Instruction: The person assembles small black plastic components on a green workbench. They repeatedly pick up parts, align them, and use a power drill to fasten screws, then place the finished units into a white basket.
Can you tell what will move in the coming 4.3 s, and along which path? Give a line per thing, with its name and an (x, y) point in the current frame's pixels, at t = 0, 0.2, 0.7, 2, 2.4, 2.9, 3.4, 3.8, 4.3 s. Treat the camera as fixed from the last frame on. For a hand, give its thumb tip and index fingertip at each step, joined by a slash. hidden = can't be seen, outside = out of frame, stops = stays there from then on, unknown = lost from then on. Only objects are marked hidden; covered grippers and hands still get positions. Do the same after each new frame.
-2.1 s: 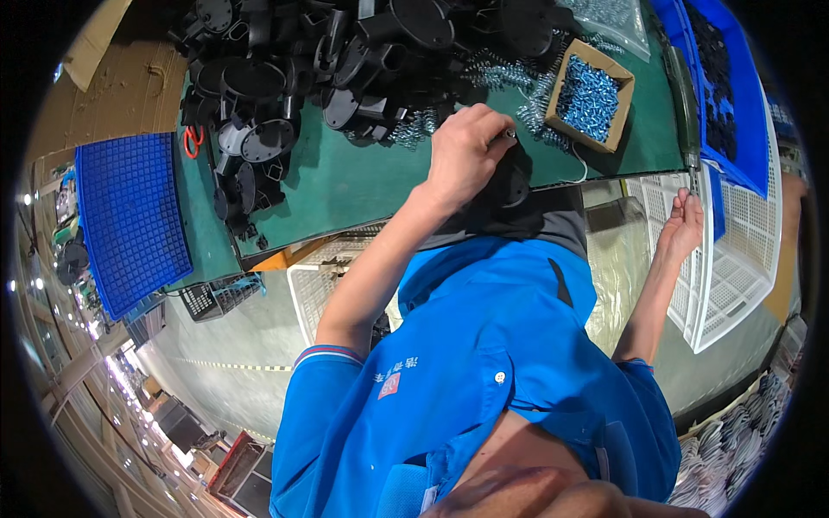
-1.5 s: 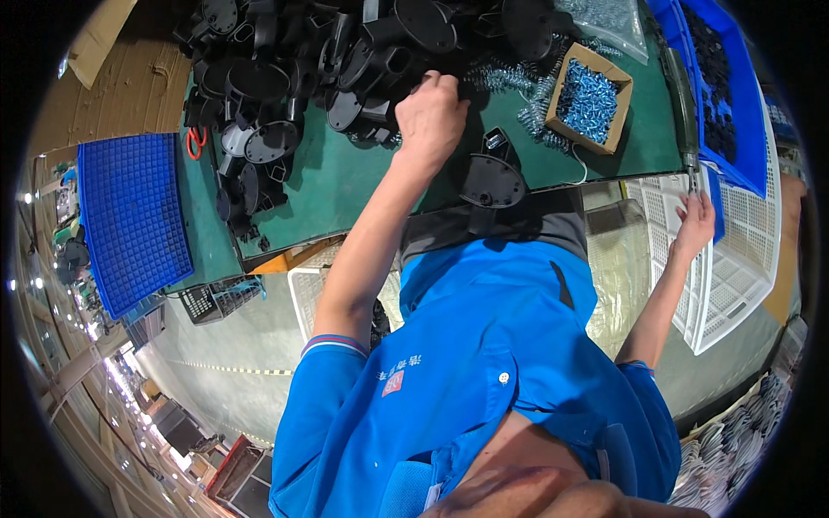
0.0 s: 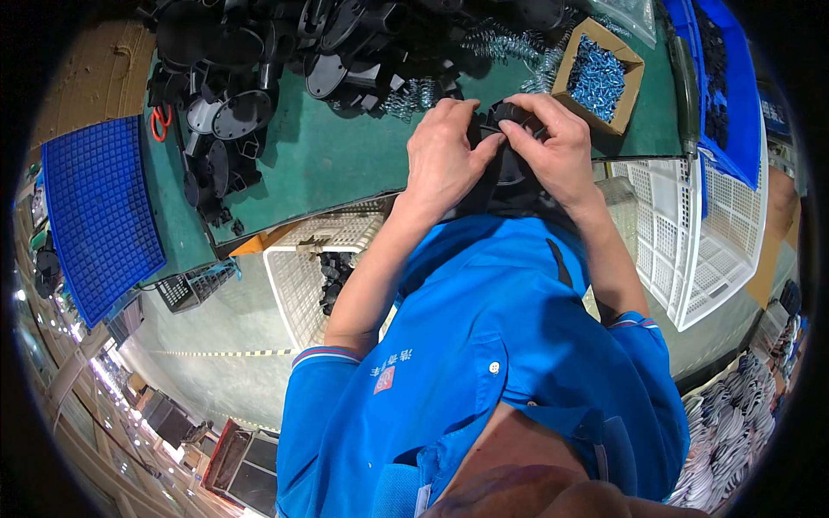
dark green power drill: (686, 91) (686, 91) (686, 91) (686, 91) (686, 91) (686, 91) (696, 87) (652, 72) (648, 72)
black plastic housing with oval plate: (492, 153) (499, 155) (506, 177) (479, 155) (464, 154) (461, 150) (467, 147) stops
small black plastic block: (509, 114) (522, 110) (521, 117) (496, 131) (506, 135) (503, 129) (514, 127) stops
small blue screw: hidden hidden hidden hidden hidden hidden (627, 179) (521, 129) (522, 129)
left hand: (496, 141)/(474, 107) (501, 144)/(475, 106) (477, 131)/(501, 135) (499, 151)/(492, 115) (493, 150)/(490, 124) (494, 145)/(491, 119) (504, 144)/(495, 124) stops
right hand: (506, 128)/(509, 105) (514, 122)/(523, 103) (519, 129)/(525, 113) (516, 139)/(509, 129) (586, 124)/(597, 96) (662, 80)/(688, 79) (702, 80)/(676, 47) (618, 64)/(613, 41) (607, 63)/(627, 10)

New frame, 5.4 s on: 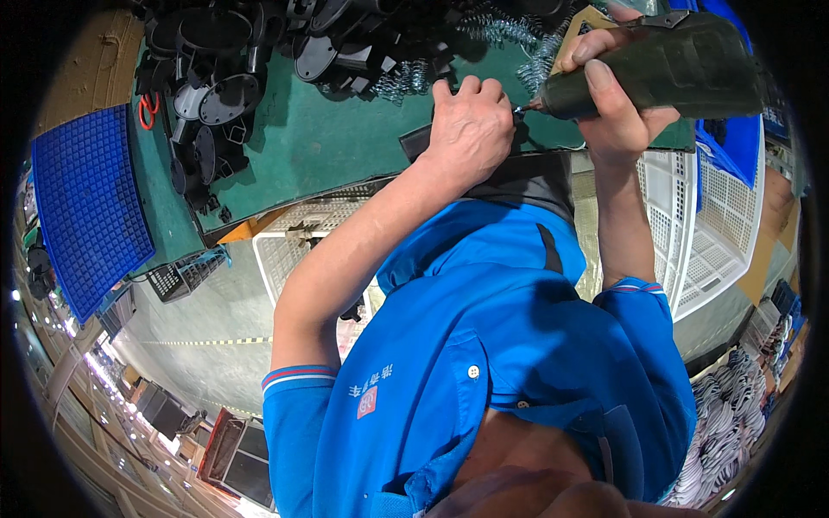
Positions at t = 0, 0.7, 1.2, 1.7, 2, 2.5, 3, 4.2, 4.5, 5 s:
dark green power drill: (650, 70) (644, 64) (734, 70) (679, 87) stops
black plastic housing with oval plate: (460, 133) (465, 134) (457, 133) (301, 292) hidden hidden hidden hidden hidden hidden
black plastic housing with oval plate: hidden hidden outside outside outside outside (497, 138) stops
small blue screw: hidden hidden hidden hidden hidden hidden (620, 52) (650, 168) stops
left hand: (503, 130)/(493, 112) (506, 132)/(497, 112) (494, 133)/(489, 109) (309, 277)/(304, 276) (366, 89)/(345, 47) outside (472, 126)/(469, 153) (427, 78)/(407, 74) (438, 92)/(412, 88) (443, 97)/(422, 89)
right hand: (672, 94)/(652, 25) (570, 82)/(576, 15) (701, 57)/(697, 47) (612, 49)/(614, 44) (606, 64)/(608, 66) (601, 68)/(606, 66) (616, 58)/(616, 57) (642, 169)/(648, 161) stops

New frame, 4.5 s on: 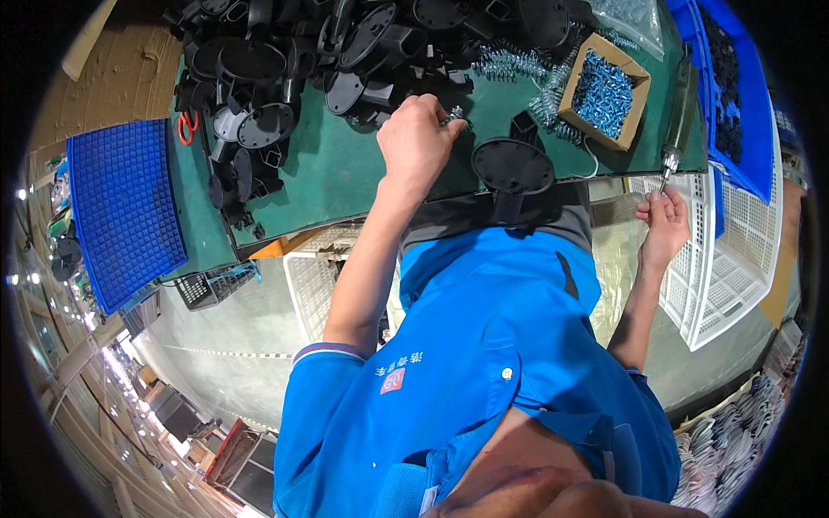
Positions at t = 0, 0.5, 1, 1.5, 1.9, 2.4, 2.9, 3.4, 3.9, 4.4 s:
small black plastic block: hidden (424, 124) (383, 117) hidden hidden hidden hidden hidden (485, 129) (511, 134)
metal coil spring: (455, 115) (450, 117) (412, 105) (436, 105) (446, 91) (442, 79) (448, 83) (498, 50) (537, 119) (518, 121)
left hand: (459, 124)/(434, 121) (462, 130)/(443, 122) (427, 114)/(406, 113) (427, 102)/(429, 111) (437, 93)/(449, 87) (436, 81)/(429, 91) (436, 79)/(433, 78) (434, 87)/(388, 57) (494, 142)/(475, 100) (511, 152)/(490, 97)
right hand: (655, 192)/(661, 184) (657, 193)/(663, 185) (686, 187)/(698, 178) (441, 121)/(446, 115) (443, 98)/(455, 98) (446, 85)/(440, 83) (448, 90)/(447, 96) (498, 57)/(494, 39) (528, 121)/(535, 111) (514, 154)/(522, 120)

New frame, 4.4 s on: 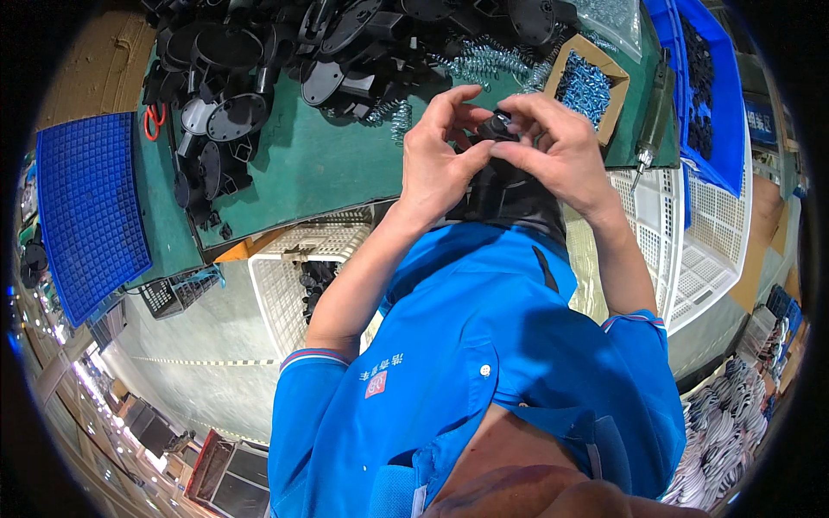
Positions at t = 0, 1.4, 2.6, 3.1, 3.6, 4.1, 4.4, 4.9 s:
dark green power drill: (657, 107) (657, 107) (657, 107) (657, 107) (657, 107) (666, 114) (649, 101) (605, 72)
black plastic housing with oval plate: (499, 166) (492, 192) (464, 172) (457, 169) (441, 162) (444, 156) stops
small black plastic block: (494, 128) (506, 135) (478, 144) (481, 143) (484, 143) (493, 139) stops
small blue screw: (633, 186) (633, 186) (633, 186) (633, 186) (629, 191) (625, 195) (534, 179) (494, 140)
left hand: (492, 146)/(473, 92) (472, 143)/(494, 137) (475, 166)/(472, 133) (479, 161)/(481, 127) (476, 158)/(477, 129) (486, 154)/(479, 137) (490, 154)/(481, 138) (492, 156)/(485, 133)
right hand: (497, 148)/(506, 115) (505, 145)/(514, 125) (498, 154)/(489, 142) (495, 152)/(490, 142) (590, 134)/(599, 119) (654, 102)/(657, 99) (654, 94)/(644, 51) (546, 70)/(582, 10)

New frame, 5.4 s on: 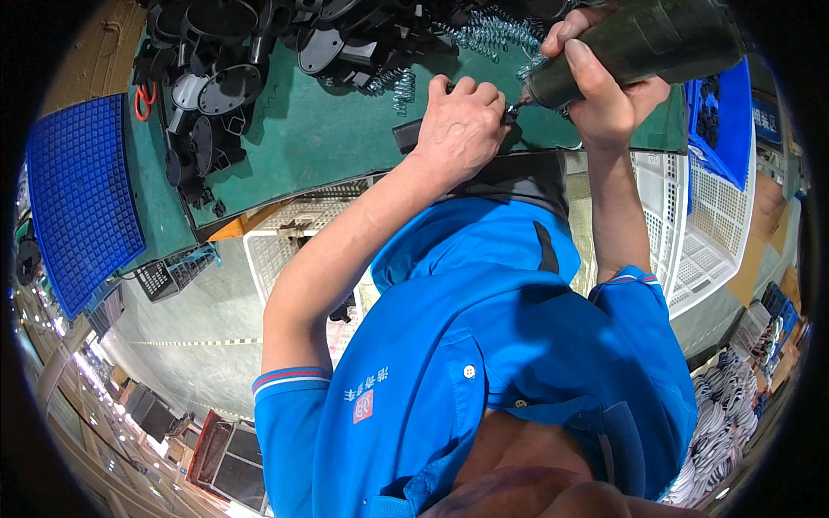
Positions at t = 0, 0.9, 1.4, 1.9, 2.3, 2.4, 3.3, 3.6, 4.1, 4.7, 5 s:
dark green power drill: (635, 49) (627, 51) (667, 68) (666, 88) stops
black plastic housing with oval plate: (453, 127) (452, 134) (410, 180) hidden hidden hidden hidden hidden hidden hidden hidden
black plastic housing with oval plate: hidden hidden outside outside outside outside (492, 130) (501, 131) stops
small black plastic block: (508, 117) (502, 121) (461, 153) hidden hidden hidden hidden hidden hidden hidden hidden
metal coil spring: hidden hidden hidden hidden hidden hidden hidden hidden (502, 65) (493, 79) (489, 87)
small blue screw: (512, 110) (529, 113) (462, 150) hidden hidden hidden hidden hidden hidden hidden hidden
small blue screw: hidden hidden hidden hidden (639, 77) (633, 71) (648, 150) (650, 169) stops
left hand: (499, 130)/(492, 109) (497, 131)/(492, 113) (457, 168)/(451, 141) (335, 168)/(310, 141) outside outside (467, 178)/(494, 167) (464, 64)/(479, 59) (501, 76)/(500, 61) (468, 68)/(461, 46) (440, 55)/(437, 38)
right hand: (573, 56)/outside (552, 99)/(532, 0) (672, 74)/(689, 63) (585, 68)/(593, 63) (633, 75)/(633, 75) (625, 69)/(625, 67) (640, 187)/(648, 175) (638, 173)/(647, 161) (641, 170)/(646, 162) (641, 165)/(641, 158) (676, 157)/(680, 149)

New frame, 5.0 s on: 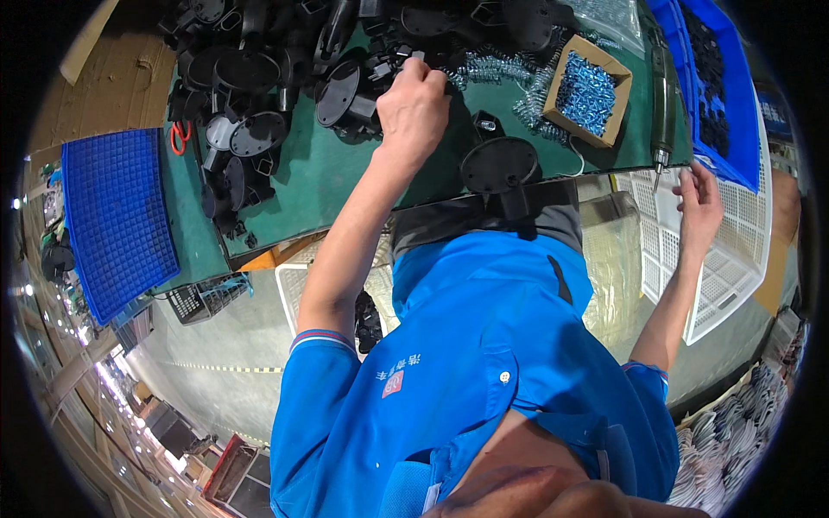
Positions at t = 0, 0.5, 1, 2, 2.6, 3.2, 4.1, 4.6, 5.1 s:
dark green power drill: (663, 98) (663, 98) (663, 98) (663, 98) (663, 98) (663, 98) (669, 105) (607, 93) (559, 86)
black plastic housing with oval plate: (500, 166) (500, 166) (500, 166) (474, 198) (478, 225) (479, 181) (446, 172) stops
small black plastic block: (417, 58) (490, 133) (521, 145) (491, 167) (499, 191) (481, 148) (487, 146) (495, 146) (494, 147)
small blue screw: (655, 186) (655, 186) (655, 186) (655, 186) (655, 186) (655, 186) (662, 194) (517, 148) (480, 143)
left hand: (445, 96)/(441, 80) (490, 152)/(481, 124) (481, 159)/(467, 133) (469, 181)/(484, 164) (471, 207)/(478, 176) (484, 166)/(470, 142) (482, 160)/(479, 132) (486, 162)/(480, 140) (489, 162)/(481, 143)
right hand: (681, 170)/(686, 161) (489, 163)/(501, 122) (532, 160)/(524, 131) (499, 184)/(500, 155) (505, 208)/(504, 182) (500, 152)/(493, 143) (657, 92)/(662, 97) (619, 79)/(620, 16) (533, 79)/(558, 2)

